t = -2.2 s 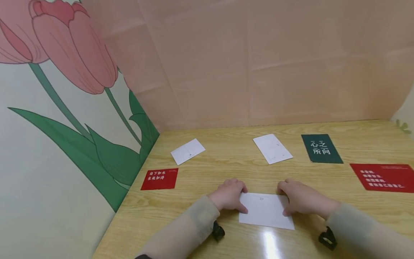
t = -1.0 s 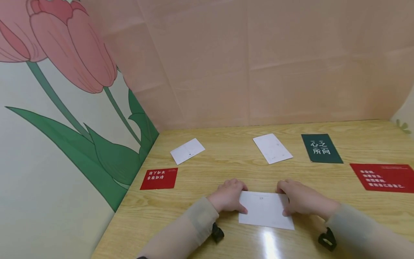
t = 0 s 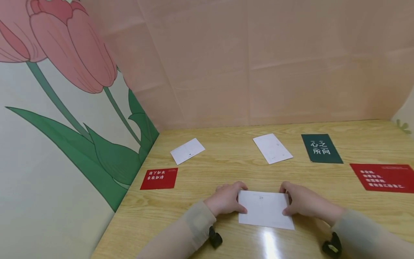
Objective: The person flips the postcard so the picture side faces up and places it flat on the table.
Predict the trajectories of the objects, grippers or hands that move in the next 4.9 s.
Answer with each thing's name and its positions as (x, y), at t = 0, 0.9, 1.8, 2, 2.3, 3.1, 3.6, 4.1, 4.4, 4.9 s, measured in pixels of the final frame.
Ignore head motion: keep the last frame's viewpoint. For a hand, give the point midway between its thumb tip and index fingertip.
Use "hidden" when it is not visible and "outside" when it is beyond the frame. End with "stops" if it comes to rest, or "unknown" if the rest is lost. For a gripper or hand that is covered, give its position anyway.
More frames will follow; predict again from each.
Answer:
blue postcard with white characters and a white back: (265, 209) (263, 199) (261, 187) (261, 187) (261, 185) (261, 184) (262, 184) (261, 184) (261, 186) (260, 189)
left hand: (255, 201) (250, 195) (246, 187) (245, 186) (245, 187) (247, 185) (243, 184) (246, 181) (248, 185) (248, 190)
right hand: (288, 204) (290, 196) (290, 186) (290, 186) (291, 185) (292, 186) (294, 186) (292, 183) (290, 186) (288, 191)

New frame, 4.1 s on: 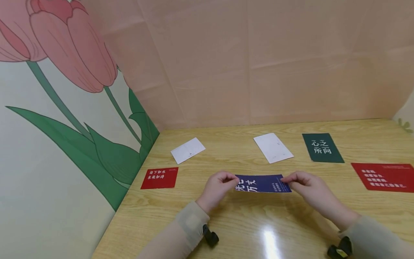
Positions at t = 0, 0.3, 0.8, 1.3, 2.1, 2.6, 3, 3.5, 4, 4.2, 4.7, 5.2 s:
blue postcard with white characters and a white back: (261, 183) (261, 185) (261, 189) (260, 191) (260, 192) (260, 192) (260, 193) (257, 199) (252, 200) (250, 197) (247, 191) (244, 182)
left hand: (247, 181) (248, 184) (249, 189) (249, 194) (253, 197) (253, 198) (254, 199) (252, 196) (251, 194) (255, 199) (257, 211) (254, 205)
right hand: (293, 182) (291, 186) (289, 191) (286, 196) (284, 200) (285, 201) (285, 203) (281, 217) (271, 231) (268, 230) (265, 224) (260, 211)

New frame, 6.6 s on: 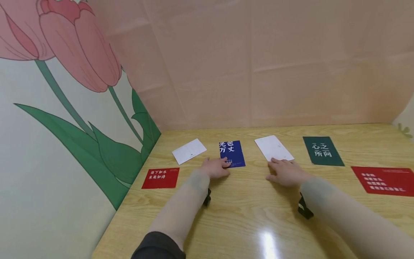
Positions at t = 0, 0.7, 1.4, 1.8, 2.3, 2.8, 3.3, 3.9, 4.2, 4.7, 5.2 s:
white postcard with a blue border and a white back: (274, 149) (273, 161) (265, 183) (260, 192) (260, 200) (261, 206) stops
left hand: (239, 168) (233, 162) (234, 163) (246, 174) (252, 196) (254, 201) (255, 201) (252, 200) (252, 199) (251, 200) (250, 195)
right hand: (274, 171) (286, 185) (290, 208) (288, 217) (289, 226) (288, 224) (284, 206) (284, 202) stops

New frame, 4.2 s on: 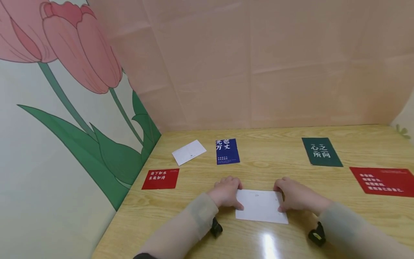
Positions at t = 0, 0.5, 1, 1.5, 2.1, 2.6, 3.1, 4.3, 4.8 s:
white postcard with a blue border and a white back: (261, 206) (261, 206) (260, 205) (261, 204) (261, 197) (260, 189) (260, 184) (261, 178) (260, 178)
left hand: (251, 200) (250, 201) (249, 195) (248, 192) (247, 187) (245, 179) stops
right hand: (283, 202) (284, 202) (285, 200) (286, 197) (286, 189) (288, 185) (288, 181) stops

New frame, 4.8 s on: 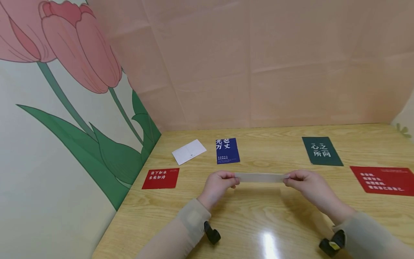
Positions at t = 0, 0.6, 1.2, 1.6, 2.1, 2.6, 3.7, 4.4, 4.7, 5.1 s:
white postcard with a blue border and a white back: (261, 178) (261, 177) (262, 178) (262, 179) (262, 179) (262, 181) (261, 189) stops
left hand: (247, 180) (247, 179) (246, 178) (246, 175) (248, 178) (249, 182) (250, 190) (251, 192) (253, 194) (258, 203)
right hand: (290, 180) (291, 180) (294, 177) (291, 177) (289, 180) (289, 182) (286, 191) (288, 193) (288, 192) (281, 196)

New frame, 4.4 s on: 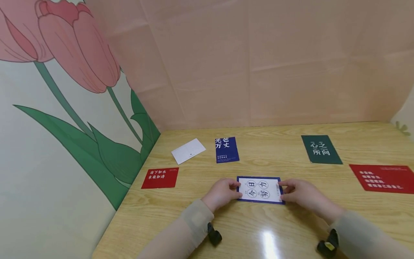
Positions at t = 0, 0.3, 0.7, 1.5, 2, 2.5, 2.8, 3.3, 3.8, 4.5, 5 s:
white postcard with a blue border and a white back: (260, 190) (260, 190) (260, 189) (261, 192) (262, 198) (265, 198) (268, 192) (269, 178) (272, 162) (273, 149) (273, 148)
left hand: (250, 191) (253, 193) (257, 202) (258, 204) (260, 196) (267, 196) (263, 189) (231, 168) (207, 159) (202, 159) (209, 166)
right hand: (288, 192) (287, 191) (280, 195) (284, 211) (277, 234) (272, 240) (275, 229) (279, 208) (278, 187) (277, 167) (277, 167)

